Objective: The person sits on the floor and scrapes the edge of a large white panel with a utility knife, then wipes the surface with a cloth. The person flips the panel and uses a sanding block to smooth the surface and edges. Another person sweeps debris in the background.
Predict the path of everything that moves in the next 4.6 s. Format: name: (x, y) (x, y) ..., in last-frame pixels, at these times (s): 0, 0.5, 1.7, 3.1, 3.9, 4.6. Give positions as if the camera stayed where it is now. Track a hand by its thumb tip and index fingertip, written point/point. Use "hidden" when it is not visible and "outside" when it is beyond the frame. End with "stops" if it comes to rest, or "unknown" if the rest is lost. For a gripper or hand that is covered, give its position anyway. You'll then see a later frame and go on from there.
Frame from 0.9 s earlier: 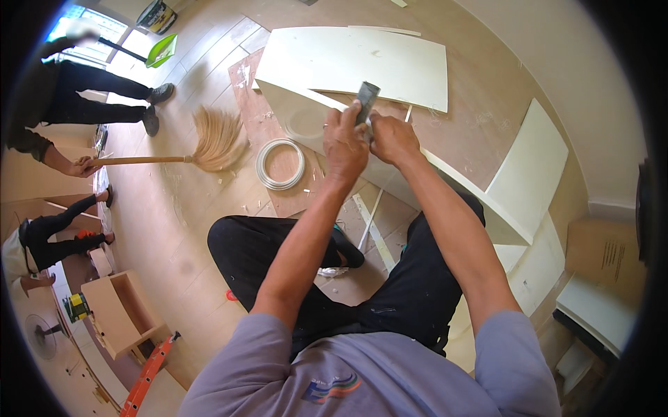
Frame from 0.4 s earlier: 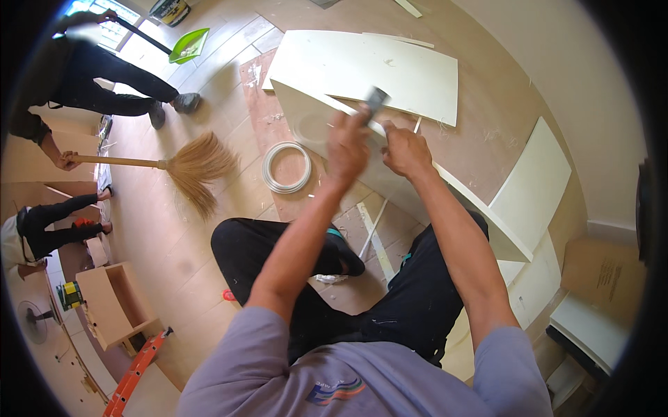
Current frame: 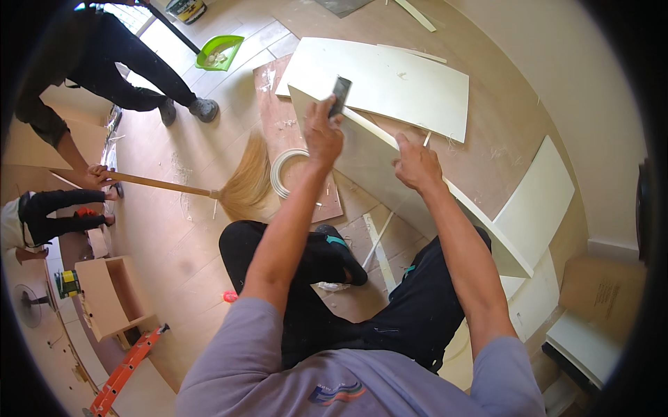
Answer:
dark gray sanding block: (339, 96) (287, 79) (301, 87) (342, 98) (290, 79) (291, 75)
large white panel: (397, 185) (388, 181) (394, 188) (398, 189) (381, 178) (387, 178)
left hand: (327, 111)/(324, 95) (300, 98)/(292, 85) (318, 109)/(310, 94) (340, 124)/(339, 106) (306, 98)/(297, 87) (298, 93)/(290, 81)

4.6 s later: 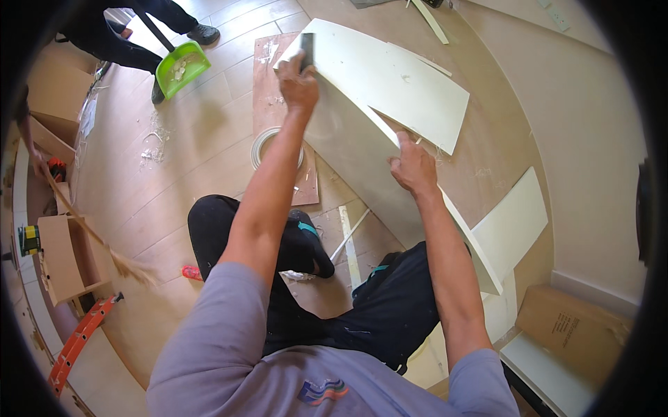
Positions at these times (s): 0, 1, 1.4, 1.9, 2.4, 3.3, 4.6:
dark gray sanding block: (307, 51) (323, 91) (333, 83) (308, 50) (299, 43) (355, 103) (383, 140)
large white panel: (379, 175) (386, 178) (386, 178) (380, 177) (381, 176) (389, 188) (394, 191)
left hand: (309, 71)/(304, 57) (318, 101)/(314, 85) (323, 95)/(321, 78) (311, 72)/(306, 56) (300, 65)/(295, 52) (345, 114)/(343, 97) (371, 152)/(373, 133)

